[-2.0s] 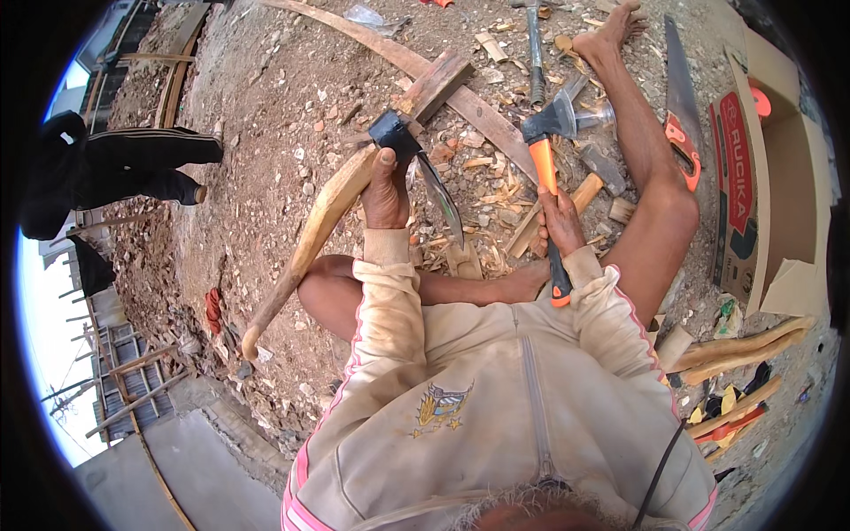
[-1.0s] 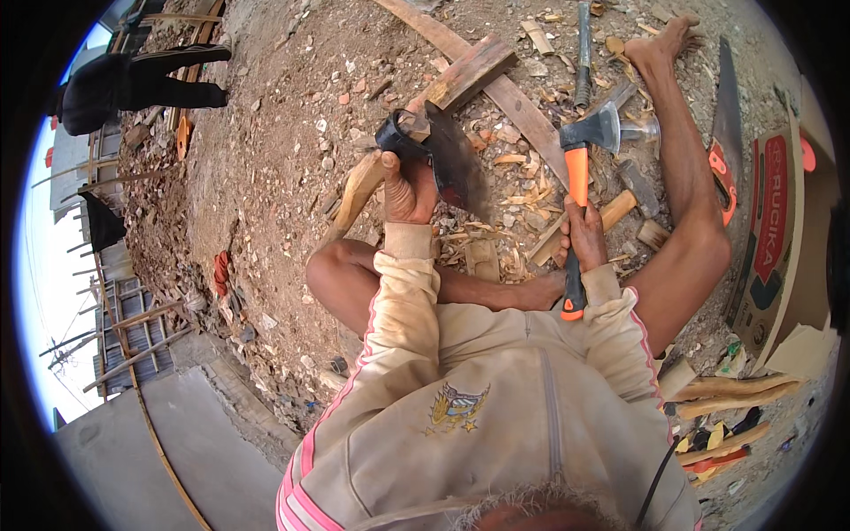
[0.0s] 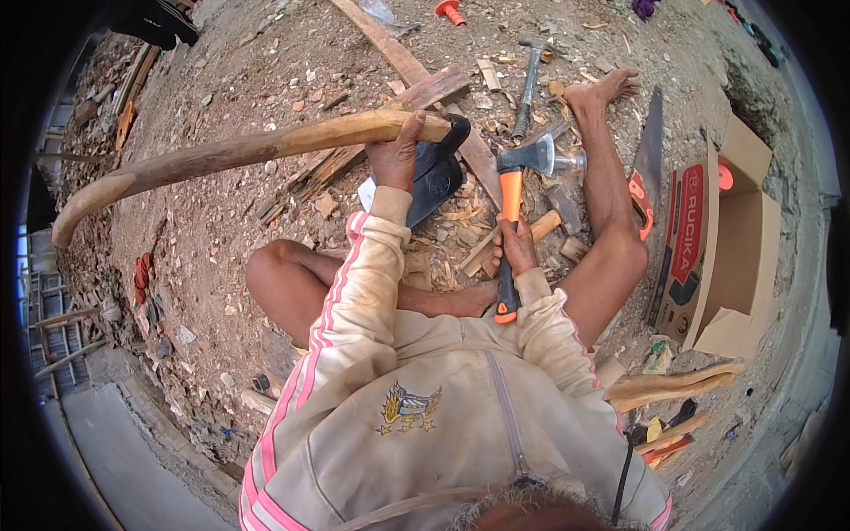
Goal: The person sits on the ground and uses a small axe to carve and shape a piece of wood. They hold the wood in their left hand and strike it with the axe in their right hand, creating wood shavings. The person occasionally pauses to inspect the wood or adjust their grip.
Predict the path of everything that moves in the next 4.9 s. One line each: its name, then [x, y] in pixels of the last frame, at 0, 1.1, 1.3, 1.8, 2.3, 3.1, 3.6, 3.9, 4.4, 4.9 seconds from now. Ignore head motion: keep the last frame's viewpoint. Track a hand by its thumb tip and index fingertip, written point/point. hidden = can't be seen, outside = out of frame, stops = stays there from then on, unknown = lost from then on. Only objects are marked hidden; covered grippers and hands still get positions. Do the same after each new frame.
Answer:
curved wooden hoe handle: [252, 147] [256, 164] [259, 138] [251, 184] [220, 317] [206, 292] [295, 97] [293, 47] [322, 151] [310, 156]
black metal hoe blade with sticker: [428, 183] [400, 196] [420, 191] [419, 180] [355, 226] [313, 272] [378, 214] [410, 180] [425, 141] [371, 125]
small axe with orange and black handle: [511, 206] [511, 199] [501, 194] [520, 173] [581, 98] [502, 167] [687, 53] [521, 161] [508, 189] [509, 187]
left hand: [419, 116]/[403, 112] [311, 134]/[327, 134] [358, 115]/[364, 119] [280, 181]/[292, 127] [250, 312]/[242, 288] [259, 254]/[234, 249] [220, 20]/[221, 32] outside [234, 170]/[231, 179] [248, 196]/[240, 204]
right hand: [499, 215]/[500, 223] [492, 208]/[492, 210] [484, 211]/[486, 208] [516, 193]/[525, 182] [530, 124]/[555, 106] [506, 187]/[515, 176] [619, 40]/[625, 42] [504, 172]/[510, 165] [506, 174]/[522, 178] [468, 128]/[483, 136]

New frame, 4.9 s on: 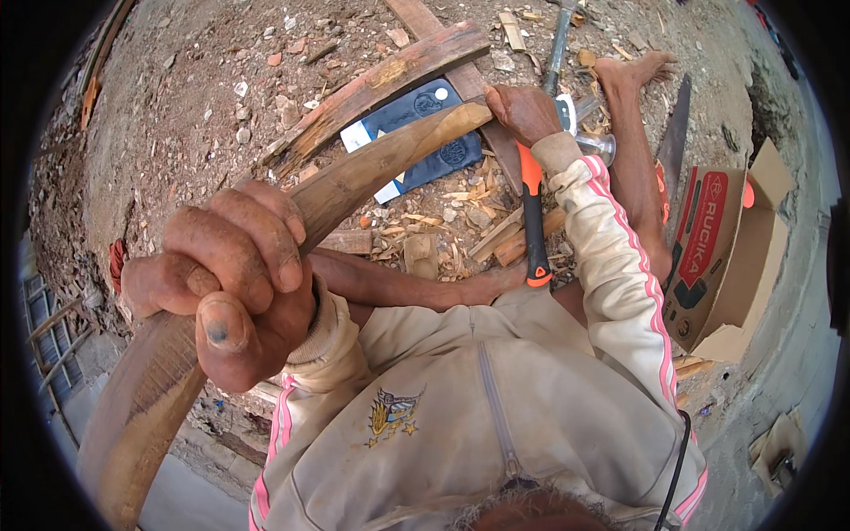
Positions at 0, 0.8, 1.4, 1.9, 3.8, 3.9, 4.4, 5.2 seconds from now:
curved wooden hoe handle: [312, 210] [316, 190] [226, 195] [330, 198] [394, 308] [391, 311] [363, 250] [356, 241]
black metal hoe blade with sticker: [422, 149] [460, 146] [421, 155] [482, 184] [626, 257] [611, 260] [546, 232] [485, 181]
left hand: [224, 325]/[212, 322] [419, 147]/[385, 132] [395, 135]/[378, 92] [380, 211]/[355, 155] [473, 241]/[494, 188] [467, 240]/[490, 187] [429, 130]/[448, 111] [411, 177]/[386, 122]
right hand: [488, 93]/[502, 103] [529, 173]/[527, 183] [491, 184]/[503, 159] [515, 121]/[455, 95] [613, 193]/[565, 171] [601, 193]/[560, 173] [552, 184]/[527, 185] [510, 248]/[518, 192]

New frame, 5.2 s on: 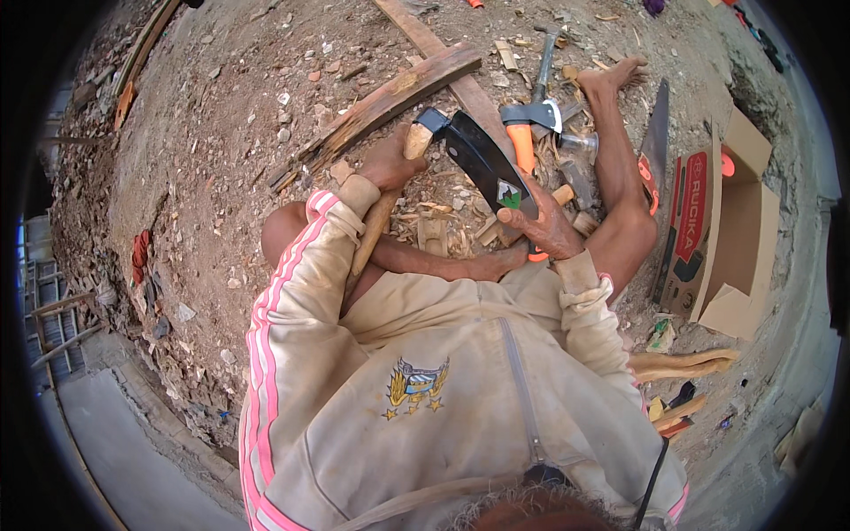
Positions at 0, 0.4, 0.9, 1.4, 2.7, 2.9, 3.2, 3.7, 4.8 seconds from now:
curved wooden hoe handle: [377, 219] [378, 220] [350, 202] [352, 200] [347, 188] [315, 187] [330, 204] [356, 185] [355, 106]
black metal hoe blade with sticker: [486, 162] [475, 151] [453, 127] [449, 125] [456, 136] [460, 124] [519, 106] [538, 64] [515, 27]
left hand: [427, 165]/[407, 123] [425, 163]/[413, 126] [368, 107]/[389, 118] [373, 98]/[391, 122] [401, 123]/[397, 100] [373, 116]/[379, 104] [345, 118]/[363, 123] [378, 137]/[382, 119] [384, 74]/[388, 73]
right hand: [506, 207]/[512, 167] [506, 193]/[506, 181] [492, 164]/[497, 162] [481, 146]/[481, 139] [469, 152]/[477, 154] [472, 140]/[481, 146] [532, 105]/[533, 118] [554, 62]/[559, 71] [661, 172]/[658, 167]

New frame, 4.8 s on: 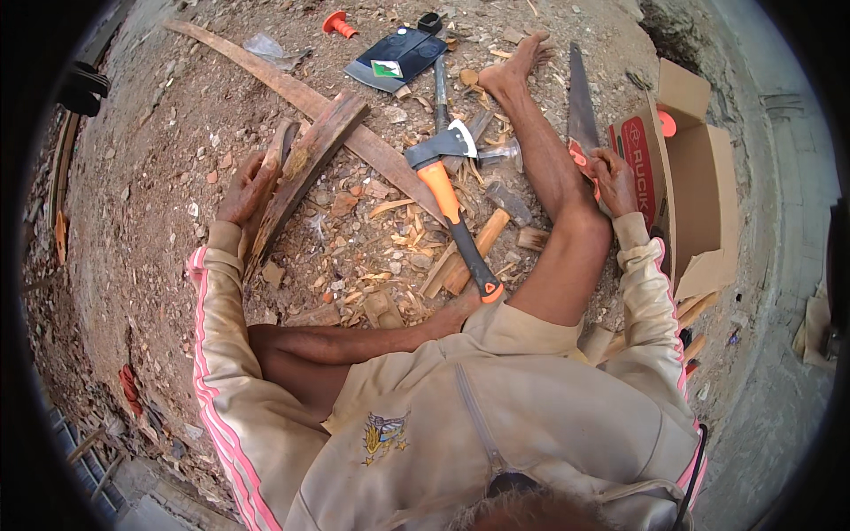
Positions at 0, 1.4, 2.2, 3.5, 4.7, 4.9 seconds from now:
curved wooden hoe handle: [258, 206] [249, 258] [245, 261] [242, 261] [247, 252] [248, 250]
hand saw with orange handle: [582, 122] [386, 112] [343, 190] [341, 185] [354, 228] [317, 183]
left hand: [273, 162]/[279, 154] [301, 154]/[300, 155] [298, 154]/[292, 158] [295, 155]/[290, 164] [318, 165]/[292, 161] [318, 161]/[294, 155]
right hand: [597, 160]/[592, 154] [484, 206]/[489, 180] [412, 241]/[390, 197] [415, 251]/[399, 208] [449, 292]/[423, 251] [391, 239]/[367, 196]

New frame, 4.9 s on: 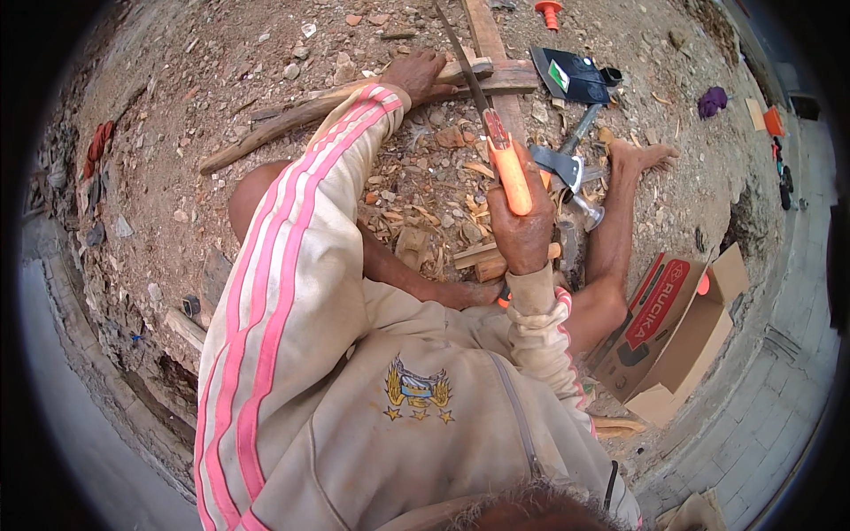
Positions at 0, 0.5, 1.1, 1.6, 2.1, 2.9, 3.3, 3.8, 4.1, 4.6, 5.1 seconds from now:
hand saw with orange handle: [483, 106] [483, 133] [496, 152] [505, 189] [499, 165] [491, 174] [494, 189] [502, 168] [500, 176] [499, 172] [489, 143]
left hand: [453, 88]/[435, 66] [449, 84]/[430, 61] [450, 64]/[435, 65] [446, 67]/[430, 69] [441, 69]/[423, 70] [434, 71]/[424, 66] [437, 69]/[425, 68] [446, 70]/[430, 68] [442, 67]/[424, 69] [445, 66]/[423, 72] [437, 70]/[423, 68]
right hand: [502, 197]/[514, 151] [503, 229]/[518, 181] [522, 271]/[536, 222] [516, 285]/[541, 240] [502, 273]/[523, 222] [497, 295]/[518, 244] [496, 287]/[519, 239] [503, 275]/[533, 226] [494, 283]/[525, 239] [498, 275]/[531, 229] [483, 244]/[510, 196]

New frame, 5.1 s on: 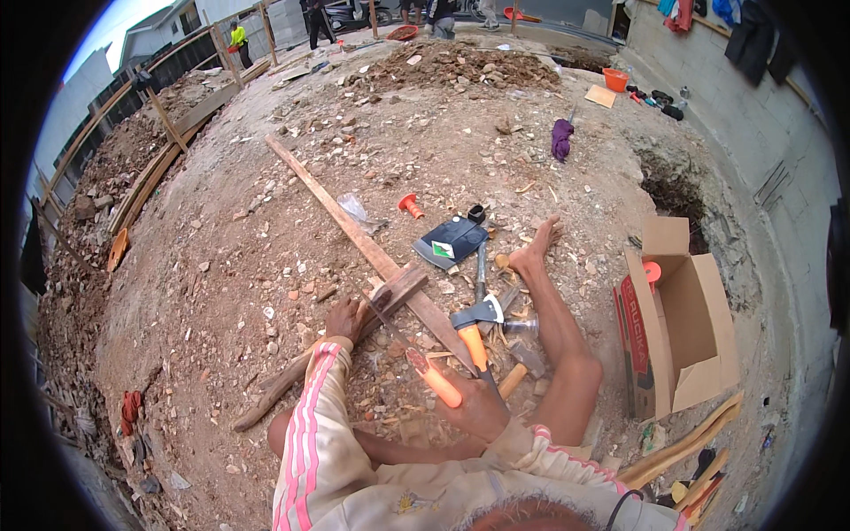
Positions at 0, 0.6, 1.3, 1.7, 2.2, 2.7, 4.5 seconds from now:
hand saw with orange handle: [401, 340] [397, 328] [390, 331] [391, 335] [395, 342] [398, 332] [421, 349]
left hand: [366, 305]/[359, 307] [374, 318]/[359, 302] [378, 318]/[362, 306] [382, 318]/[363, 307] [383, 318]/[366, 308] [384, 317]/[367, 302] [331, 315]/[326, 318]
right hand: [439, 401]/[434, 363] [427, 389]/[427, 351] [429, 401]/[423, 358] [432, 403]/[427, 359] [435, 403]/[429, 358] [442, 386]/[438, 349] [470, 409]/[465, 373]

